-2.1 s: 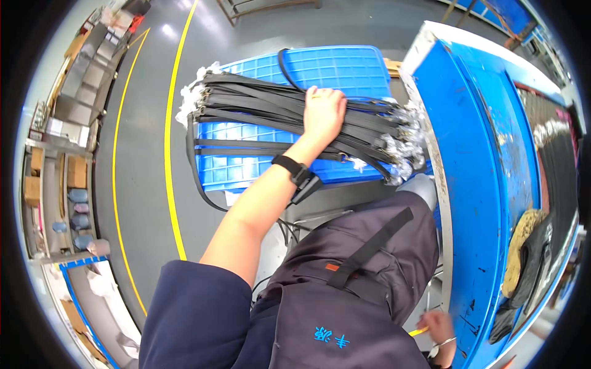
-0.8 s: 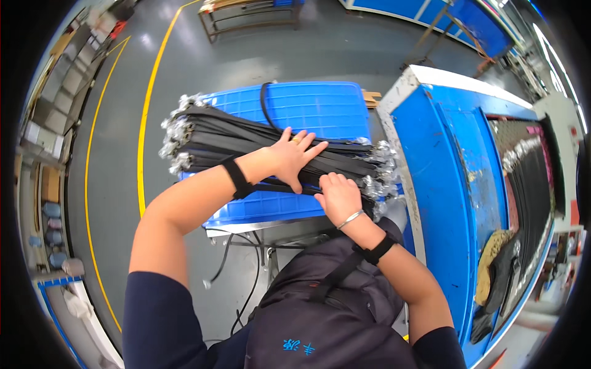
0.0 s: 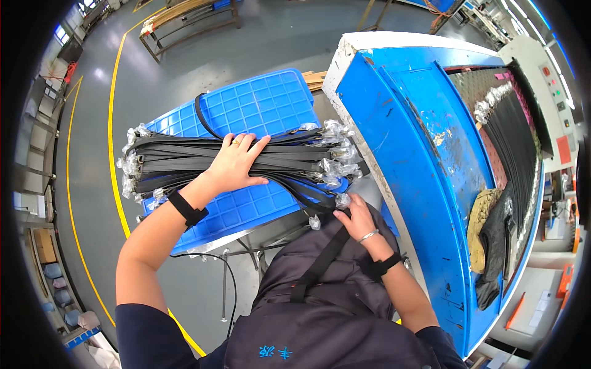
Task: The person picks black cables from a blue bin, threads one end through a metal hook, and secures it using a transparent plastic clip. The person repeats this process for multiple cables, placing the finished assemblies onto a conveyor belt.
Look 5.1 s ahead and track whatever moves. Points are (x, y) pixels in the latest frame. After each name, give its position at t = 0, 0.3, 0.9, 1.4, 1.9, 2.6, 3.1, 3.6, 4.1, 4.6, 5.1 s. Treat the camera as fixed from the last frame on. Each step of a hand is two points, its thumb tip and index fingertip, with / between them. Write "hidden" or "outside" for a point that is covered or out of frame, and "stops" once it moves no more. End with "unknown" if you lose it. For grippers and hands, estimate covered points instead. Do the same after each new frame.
bundle of black straps: (238, 159) (237, 159) (239, 161) (230, 153) (235, 150) (229, 145) (225, 143) (243, 141) stops
black strap with metal hooks: hidden hidden hidden hidden hidden hidden hidden hidden hidden (256, 140) (308, 231)
left hand: (263, 182)/(267, 136) (263, 186)/(267, 136) (262, 185)/(269, 136) (269, 177)/(271, 137) (187, 182)/(176, 145) (185, 192)/(170, 148) (184, 196)/(167, 162) (192, 232)/(177, 215) (260, 170)/(258, 152) (268, 141)/(265, 137) (223, 216)/(222, 214)
right hand: (335, 214)/(342, 202) (329, 220)/(333, 209) (331, 207)/(338, 197) (286, 193)/(282, 141) (299, 165)/(298, 134) (296, 175)/(282, 124) (298, 184)/(291, 137) (297, 217)/(289, 197) (344, 223)/(346, 205) (344, 221)/(343, 203) (421, 246)/(403, 235)

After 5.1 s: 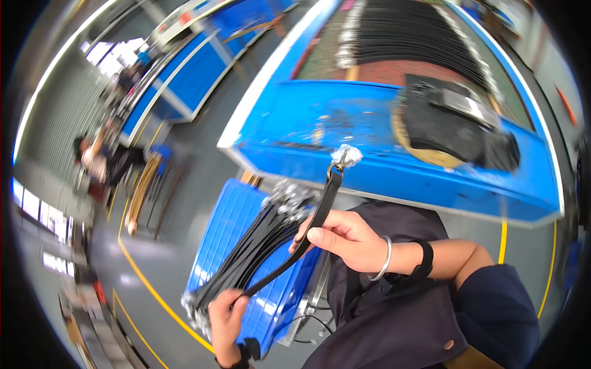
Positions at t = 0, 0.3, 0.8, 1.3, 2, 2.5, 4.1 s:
black strap with metal hooks: (272, 275) (365, 245) (446, 275) (471, 244) (450, 229) (470, 205) hidden
transparent plastic applicator box: (464, 106) (464, 106) (464, 106) (464, 106) (464, 106) (465, 111) (516, 158)
left hand: (246, 300)/(246, 299) (242, 302)/(241, 299) (405, 281)/(418, 266) (455, 258)/(454, 246) (426, 236)/(422, 230) (386, 191)/(392, 182) unknown
right hand: (312, 234)/(298, 238) (472, 206)/(456, 201) (493, 223)/(486, 220) (478, 254)/(477, 242) (465, 244)/(462, 241) (484, 129)/(491, 101) (549, 171)/(538, 131)

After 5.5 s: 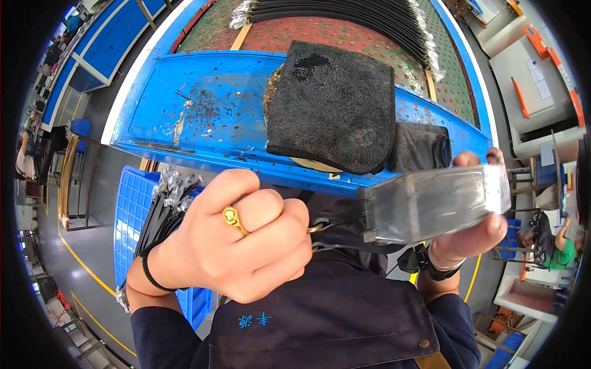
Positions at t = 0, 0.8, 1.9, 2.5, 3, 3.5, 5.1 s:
black strap with metal hooks: (356, 240) (374, 212) (410, 197) (386, 231) (386, 231) (376, 238) (380, 232)
transparent plastic applicator box: (432, 203) (356, 81) stops
left hand: (287, 243)/(284, 238) (273, 239)/(278, 225) (323, 231)/(335, 219) (310, 244)/(319, 229) (302, 243)/(311, 230) (274, 232)/(296, 222) (301, 245)/(303, 231)
right hand: (503, 218)/(487, 141) (447, 150)/(445, 136) (459, 255)/(438, 192) (417, 262)/(393, 208) (439, 210)/(415, 156) (428, 229)/(414, 193) (420, 237)/(400, 185)

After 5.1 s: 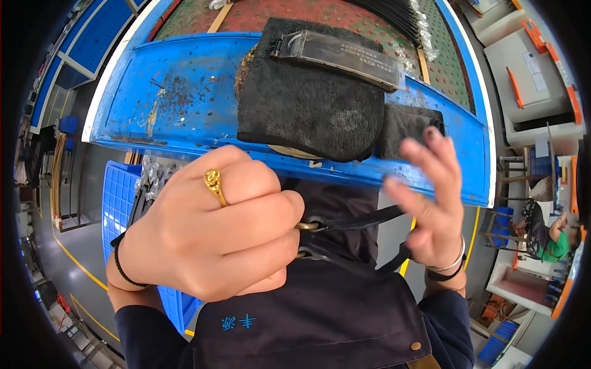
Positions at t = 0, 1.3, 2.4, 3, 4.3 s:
black strap with metal hooks: (365, 235) (152, 31) (392, 98) (382, 96) (171, 15)
transparent plastic applicator box: (340, 59) (351, 56) (450, 192) (460, 196) (442, 59)
left hand: (273, 249)/(273, 234) (97, 168)/(103, 162) (277, 211)/(296, 188) (274, 213)/(288, 185) (130, 132)/(142, 126)
right hand: (412, 240)/(390, 176) (400, 94)/(409, 60) (522, 218)/(518, 127) (524, 228)/(526, 138) (492, 103)/(481, 77)

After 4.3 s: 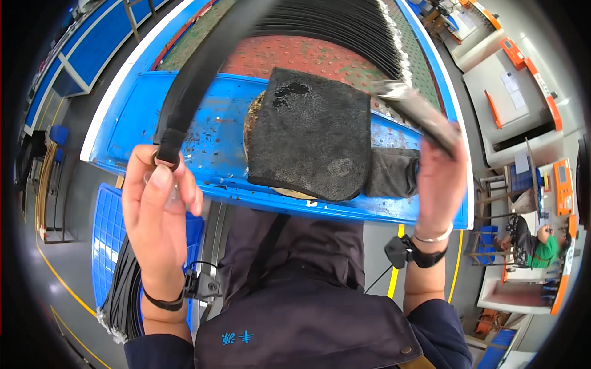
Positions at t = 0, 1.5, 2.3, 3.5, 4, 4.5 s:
black strap with metal hooks: (205, 65) (405, 131) (387, 171) (412, 175) (407, 186) (404, 171)
transparent plastic applicator box: (420, 115) (351, 124) stops
left hand: (164, 169)/(171, 164) (303, 245)/(306, 254) (307, 250)/(287, 240) (305, 257)/(303, 250) (300, 265)/(304, 259) (301, 250)/(292, 242)
right hand: (462, 143)/(454, 119) (335, 292)/(331, 253) (420, 264)/(410, 225) (406, 284)/(393, 236) (396, 270)/(386, 215) (406, 199)/(408, 181)

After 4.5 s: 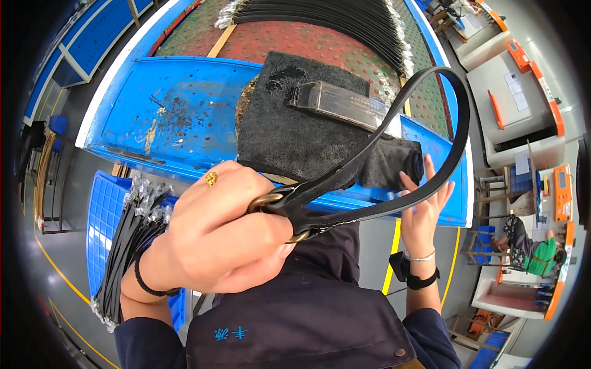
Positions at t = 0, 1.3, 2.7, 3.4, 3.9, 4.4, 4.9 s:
black strap with metal hooks: (402, 157) (375, 202) (313, 245) (341, 290) (339, 293) (338, 282) (340, 273)
transparent plastic applicator box: (346, 107) (346, 107) (354, 111) (408, 226) (404, 231) (407, 232) (431, 223)
left hand: (287, 239)/(276, 230) (283, 255)/(288, 225) (197, 254)/(216, 243) (261, 269)/(276, 256) (262, 267)/(274, 257) (282, 287)/(274, 256) (277, 286)/(258, 257)
right hand: (404, 192)/(406, 174) (374, 231)/(378, 196) (377, 145)/(391, 111) (470, 245)/(468, 163) (465, 253)/(471, 168) (472, 250)/(472, 163) (487, 239)/(482, 168)

